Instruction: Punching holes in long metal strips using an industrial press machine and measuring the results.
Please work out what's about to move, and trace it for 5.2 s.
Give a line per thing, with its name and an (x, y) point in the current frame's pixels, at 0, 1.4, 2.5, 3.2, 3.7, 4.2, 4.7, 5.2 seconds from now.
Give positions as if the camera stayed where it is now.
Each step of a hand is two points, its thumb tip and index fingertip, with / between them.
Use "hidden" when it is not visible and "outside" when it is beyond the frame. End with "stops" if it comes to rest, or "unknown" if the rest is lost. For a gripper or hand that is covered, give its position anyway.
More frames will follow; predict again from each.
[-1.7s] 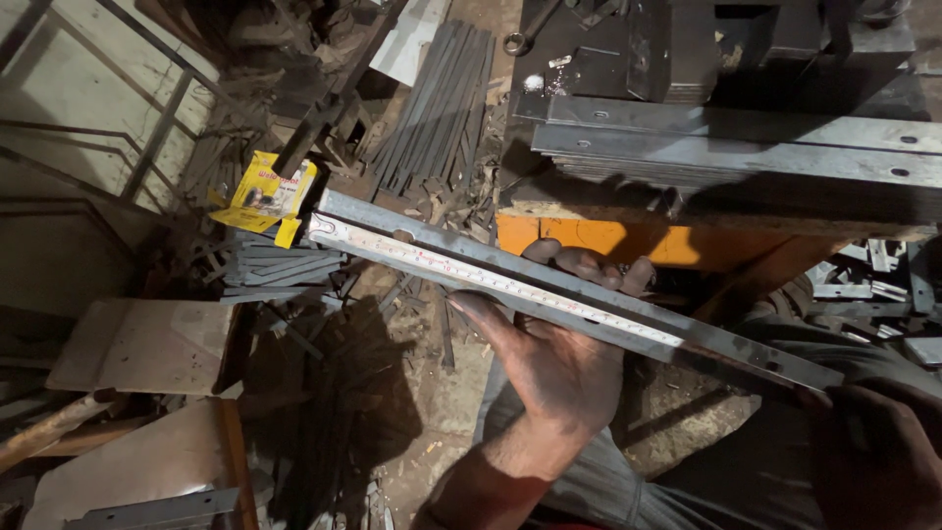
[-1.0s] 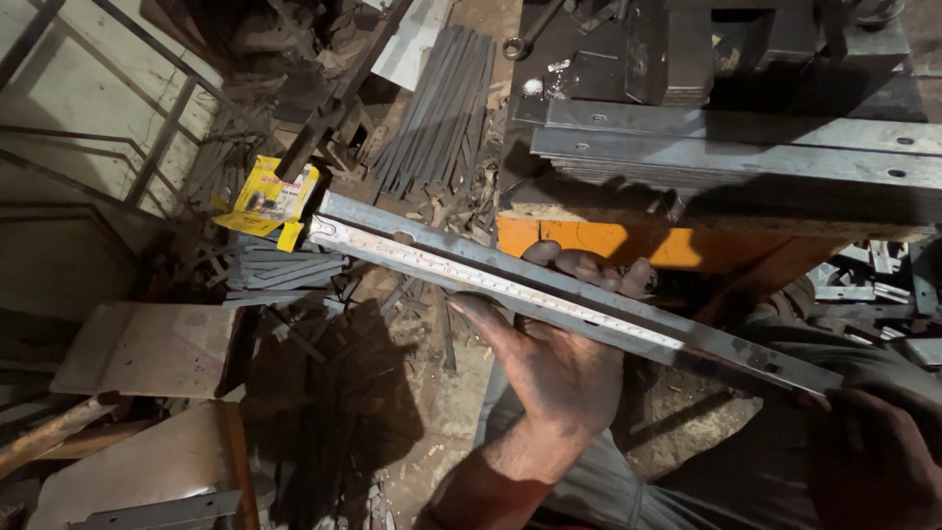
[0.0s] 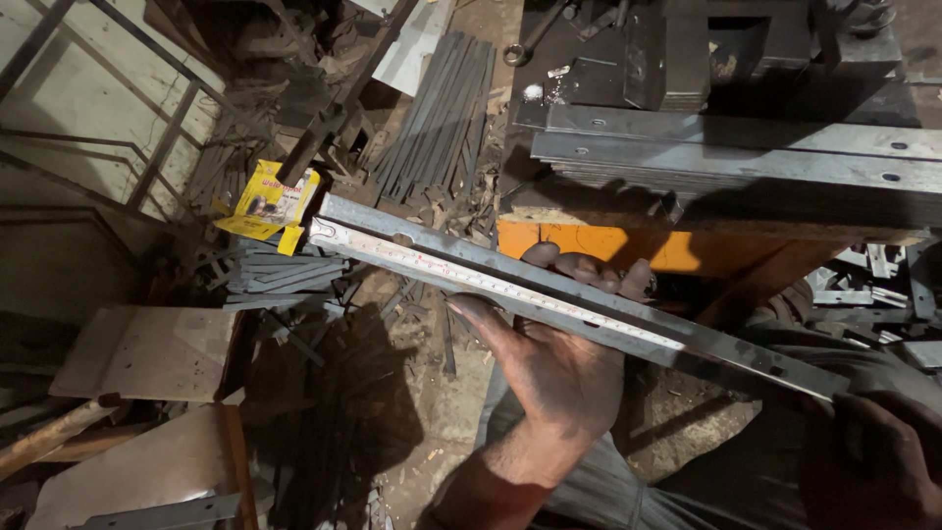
punched metal strip: (574, 299) (576, 299) (573, 295) (569, 296) (554, 315) (510, 309) (522, 263) (497, 137)
orange tape measure: (574, 312) (575, 313) (574, 308) (573, 305) (769, 378) (711, 154) (727, 137) (727, 137)
left hand: (453, 306)/(546, 264) (453, 306)/(547, 260) (455, 298)/(548, 260) (456, 298)/(542, 261) (472, 281)/(529, 254) (425, 280)/(487, 252) (450, 217)/(526, 210) (426, 72)/(458, 72)
right hand: (823, 420)/(846, 414) (817, 427)/(847, 406) (812, 416)/(840, 403) (808, 411)/(839, 414) (789, 369)/(792, 351) (671, 159)/(705, 145) (630, 278)/(617, 254) (488, 197)/(490, 156)

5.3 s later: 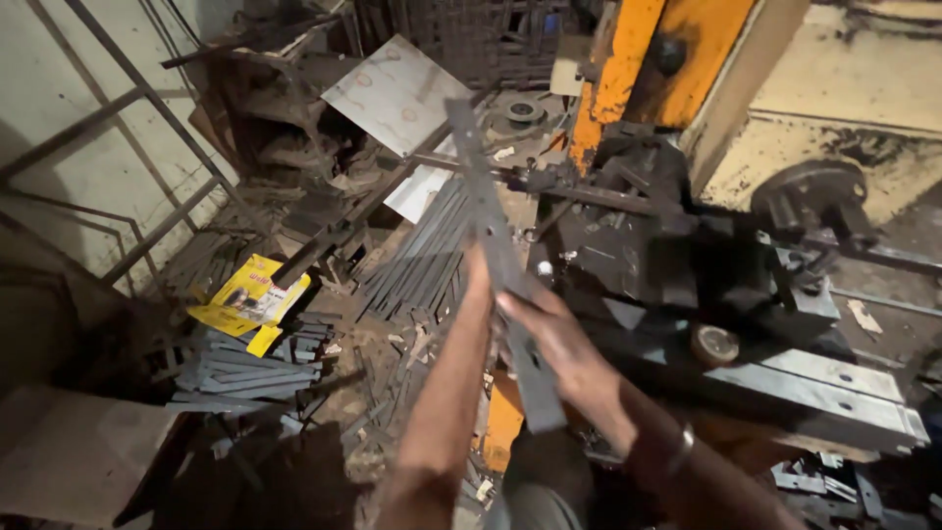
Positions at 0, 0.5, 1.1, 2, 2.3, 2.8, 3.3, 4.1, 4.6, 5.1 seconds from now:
punched metal strip: (503, 265) (474, 233) (503, 223) (518, 153) (525, 165) (496, 147) (482, 138) (496, 140) (571, 150) (731, 300)
left hand: (478, 220)/(495, 217) (470, 235)/(498, 187) (496, 195)/(499, 186) (548, 193)/(559, 188) (568, 200)/(568, 190) (558, 198)/(574, 181) (564, 197)/(573, 181) (557, 196)/(568, 183) (557, 211)/(571, 200) (440, 218)/(467, 198)
right hand: (502, 303)/(497, 284) (457, 256)/(463, 250) (509, 259)/(521, 245) (555, 165)/(549, 132) (560, 172)/(554, 147) (537, 163)/(508, 138) (524, 156)/(491, 131) (535, 152)/(498, 121) (607, 216)/(621, 182) (794, 403)/(824, 371)

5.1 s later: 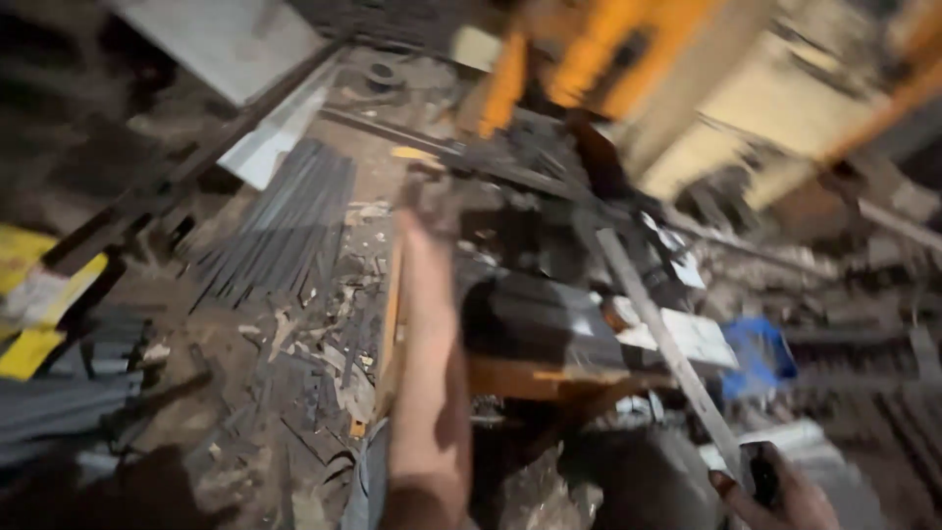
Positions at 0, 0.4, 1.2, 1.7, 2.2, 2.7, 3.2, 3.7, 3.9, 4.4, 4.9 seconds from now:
punched metal strip: (677, 361) (791, 517) hidden hidden hidden hidden hidden hidden hidden hidden hidden
orange tape measure: (620, 314) (620, 314) (620, 314) (620, 314) (665, 360) (567, 270) (545, 278) stops
punched metal strip: hidden outside outside outside outside (851, 525) outside (812, 324) (820, 318) (797, 314) (826, 307)
left hand: (396, 207)/(434, 184) (253, 323)/(271, 285) (630, 390)/(605, 374) (720, 466)/(700, 423) (696, 391)/(655, 355) (620, 289)/(602, 254) (677, 383)/(648, 373) (588, 212)/(589, 218) (606, 214)/(608, 220) (630, 222)/(623, 237) (629, 217)/(618, 236)
right hand: (722, 479)/(744, 448) (785, 524)/(766, 524) outside (731, 465)/(751, 422) (714, 476)/(731, 431) (704, 473)/(734, 425) (764, 455)/(795, 426) (807, 334)/(813, 317) (784, 335)/(789, 318) (761, 330)/(769, 323) (776, 327)/(781, 316)

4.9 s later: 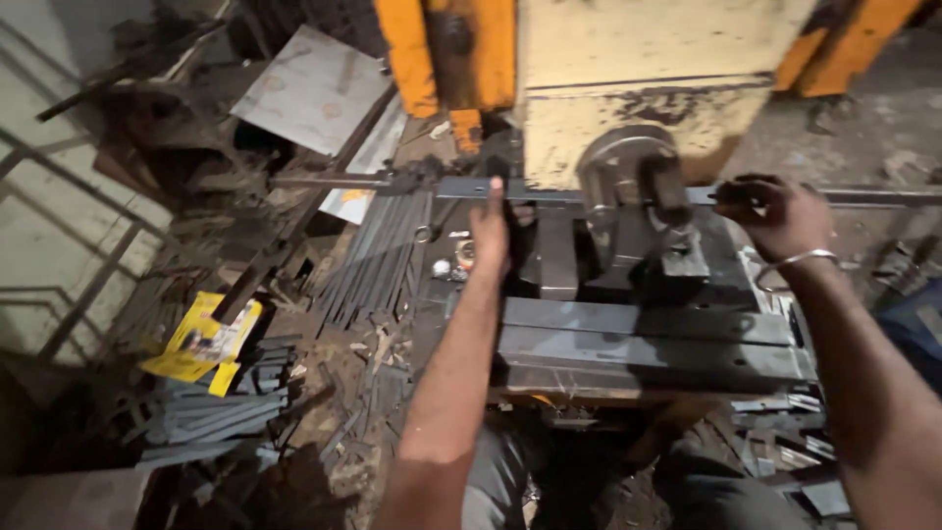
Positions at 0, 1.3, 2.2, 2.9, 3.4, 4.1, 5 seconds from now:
orange tape measure: (465, 256) (465, 256) (465, 256) (450, 265) (439, 272) (446, 429) (506, 391)
punched metal strip: (581, 193) (571, 189) (582, 205) (446, 299) (146, 516) outside outside
left hand: (496, 181)/(515, 196) (499, 176)/(517, 194) (513, 188)/(527, 198) (421, 281)/(440, 269) (129, 504)/(169, 465) (390, 443)/(408, 443) (384, 461)/(443, 431)
right hand: (719, 210)/(732, 195) (719, 210)/(734, 194) (730, 207)/(726, 199) (736, 281)/(769, 228) (439, 291)/(447, 270) (429, 460)/(427, 421) unknown

